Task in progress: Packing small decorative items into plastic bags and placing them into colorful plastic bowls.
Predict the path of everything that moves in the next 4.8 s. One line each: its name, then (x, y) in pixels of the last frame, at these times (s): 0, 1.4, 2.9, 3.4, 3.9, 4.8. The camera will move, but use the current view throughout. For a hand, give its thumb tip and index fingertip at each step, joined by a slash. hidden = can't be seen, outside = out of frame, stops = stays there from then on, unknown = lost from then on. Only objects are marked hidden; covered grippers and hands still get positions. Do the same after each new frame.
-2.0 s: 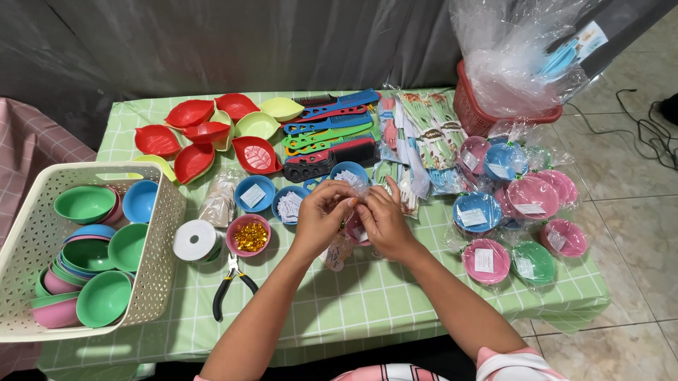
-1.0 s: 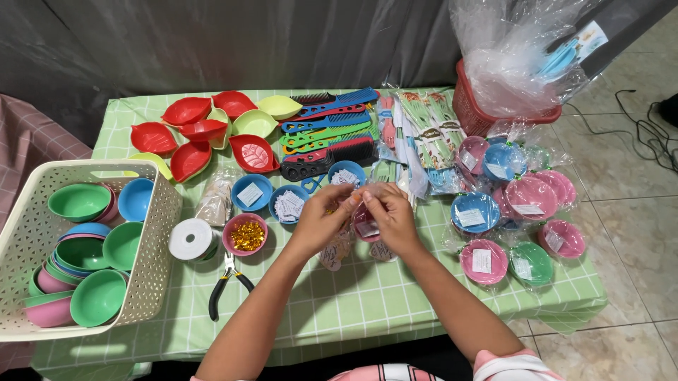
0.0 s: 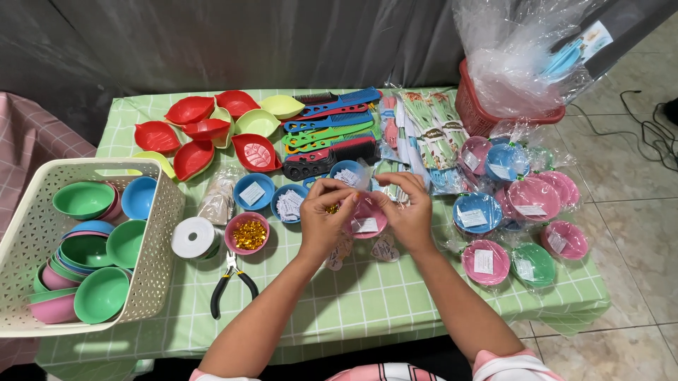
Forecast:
pink bowl in clear bag: (364, 217) (360, 222) (304, 197) (336, 214) (339, 213) (340, 227)
green twist tie: hidden hidden hidden (343, 186) (344, 183) (350, 200)
left hand: (358, 196)/(358, 187) (365, 209)/(370, 195) (303, 169)/(304, 164) (342, 188)/(344, 182) (339, 186)/(341, 179) (354, 201)/(342, 194)
right hand: (370, 192)/(376, 177) (363, 206)/(364, 197) (337, 205)/(339, 206) (346, 183)/(353, 173) (347, 184)/(350, 168) (353, 212)/(352, 185)

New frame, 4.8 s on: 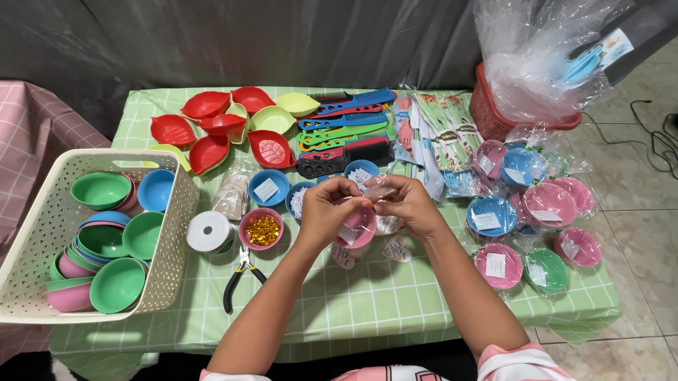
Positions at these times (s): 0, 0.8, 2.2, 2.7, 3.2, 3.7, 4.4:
pink bowl in clear bag: (356, 225) (354, 220) (369, 216) (367, 204) (367, 216) (360, 243) (369, 225)
green twist tie: (367, 199) (365, 195) (374, 196) (383, 192) (374, 193) (369, 214) (372, 195)
left hand: (372, 200)/(360, 193) (358, 191)/(349, 182) (369, 202)/(376, 210) (383, 207)/(382, 198) (369, 192)/(370, 193) (370, 212)/(371, 214) (365, 201)/(364, 194)
right hand: (369, 211)/(368, 185) (362, 209)/(370, 203) (373, 194)/(380, 191) (382, 186)/(391, 174) (369, 194)/(375, 185) (367, 212)/(375, 218) (374, 189)/(377, 177)

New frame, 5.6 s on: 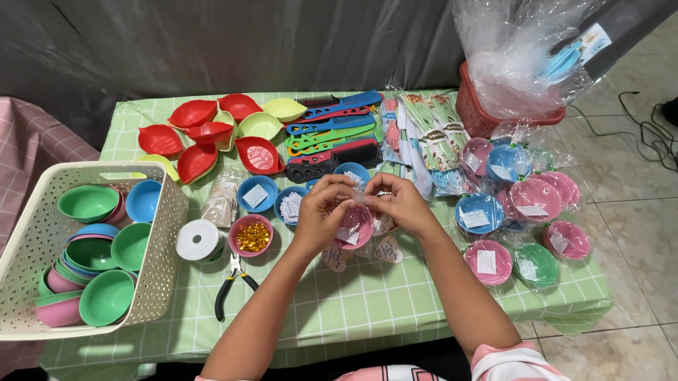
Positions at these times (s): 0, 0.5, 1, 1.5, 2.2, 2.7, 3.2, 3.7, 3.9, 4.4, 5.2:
pink bowl in clear bag: (353, 225) (345, 219) (617, 253) (544, 257) (540, 262) stops
green twist tie: (358, 199) (486, 211) (645, 227) hidden hidden hidden hidden hidden hidden hidden hidden
clear plastic bag: hidden hidden hidden hidden hidden (511, 89) (506, 89) (352, 225) (353, 229) (372, 254) (380, 240)
green plastic bowl: (88, 202) (88, 202) (88, 202) (88, 202) (88, 202) (88, 202) (88, 202) (88, 202) (88, 202) (88, 202) (103, 199)
left hand: (356, 199)/(357, 200) (345, 190)/(343, 190) (342, 189)/(338, 166) (337, 184)/(337, 176) (349, 202)/(348, 197) (340, 196)/(345, 197) (339, 196)/(346, 191) (342, 197)/(334, 176) (344, 204)/(346, 184) (360, 220)/(357, 219) (126, 212)/(111, 196)
right hand: (361, 200)/(365, 192) (356, 220)/(355, 197) (639, 259)/(654, 233) (560, 242)/(563, 247) (486, 102)/(511, 85) (521, 85)/(517, 83) (536, 71)/(528, 66) (368, 196)/(367, 183) (370, 182)/(368, 172) (377, 209)/(381, 218) (396, 196)/(399, 201)

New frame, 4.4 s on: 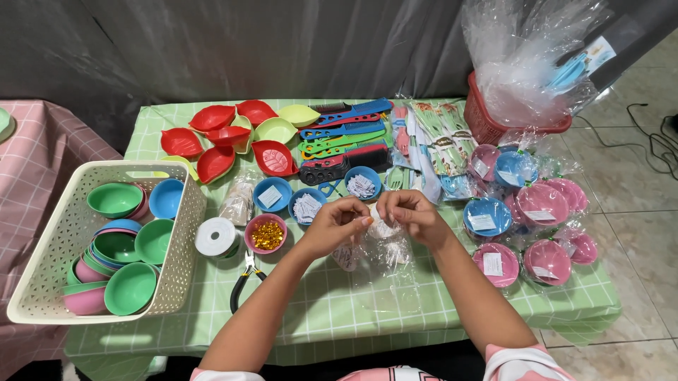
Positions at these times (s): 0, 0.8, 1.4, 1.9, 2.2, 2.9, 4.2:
clear plastic bag: (383, 254) (392, 240) (389, 231) (391, 249) (396, 238) (392, 232) (399, 227)
green plastic bowl: (114, 198) (129, 197) (164, 163) (384, 171) (376, 177) (376, 183) (387, 187)
left hand: (372, 221)/(369, 220) (149, 209)/(135, 194) (167, 179)/(170, 180) (366, 190)/(373, 187) (359, 201)/(372, 191) (369, 201)/(366, 177) (268, 197)/(261, 177)
right hand: (389, 210)/(392, 220) (407, 199)/(410, 203) (404, 197)/(405, 202) (392, 211)/(389, 213) (392, 192)/(391, 193) (391, 195)/(388, 188) (404, 178)/(395, 164)

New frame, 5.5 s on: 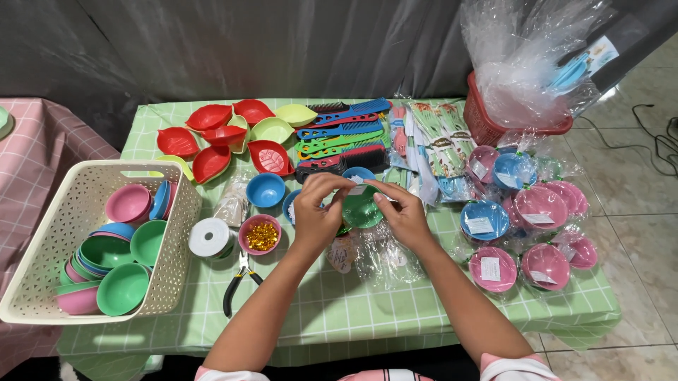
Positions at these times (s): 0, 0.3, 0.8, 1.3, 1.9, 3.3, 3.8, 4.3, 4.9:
clear plastic bag: (381, 246) (382, 246) (380, 242) (381, 242) (379, 235) (367, 222) (379, 216) (365, 209) (363, 218)
green plastic bowl: (361, 206) (365, 205) (366, 198) (373, 203) (384, 202) (366, 243) (369, 232) (366, 224) (367, 237)
white paper label: (357, 189) (361, 193) (367, 200) (369, 204) (383, 203) (361, 239) (364, 235) (367, 232) (371, 240)
left hand: (346, 186)/(355, 184) (355, 195)/(364, 193) (357, 195)/(360, 189) (363, 194)/(365, 176) (370, 191)/(374, 187) (363, 193)/(356, 187) (380, 232)/(370, 208) (353, 188)/(345, 191) (360, 195)/(346, 206)
right hand: (376, 194)/(366, 180) (377, 193)/(369, 178) (380, 190)/(375, 175) (388, 188)/(385, 183) (404, 182)/(396, 187) (374, 210)/(369, 217) (404, 191)/(405, 186) (368, 220)/(371, 175) (367, 232)/(357, 196)

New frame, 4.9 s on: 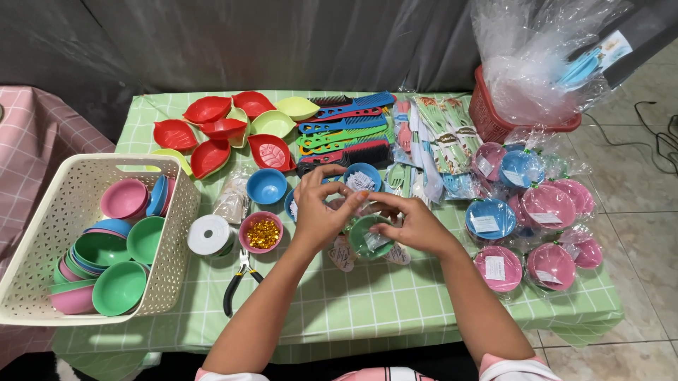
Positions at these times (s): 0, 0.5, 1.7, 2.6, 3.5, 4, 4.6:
clear plastic bag: (368, 217) (370, 196) (395, 183) (391, 187) (377, 199) (370, 201) (379, 213)
green plastic bowl: (372, 236) (372, 218) (397, 200) (393, 203) (380, 215) (370, 218) (378, 230)
white paper label: (376, 239) (372, 220) (395, 213) (391, 215) (381, 221) (369, 223) (373, 238)
left hand: (365, 194)/(351, 204) (369, 188)/(366, 182) (341, 222)/(342, 216) (336, 206)/(349, 204) (370, 203)/(367, 188) (365, 198)/(368, 192) (376, 207)/(387, 206)
right hand: (372, 231)/(362, 193) (375, 213)/(375, 179) (414, 176)/(404, 188) (408, 178)/(399, 184) (391, 183)/(379, 185) (382, 194)/(370, 191) (376, 202)/(382, 196)

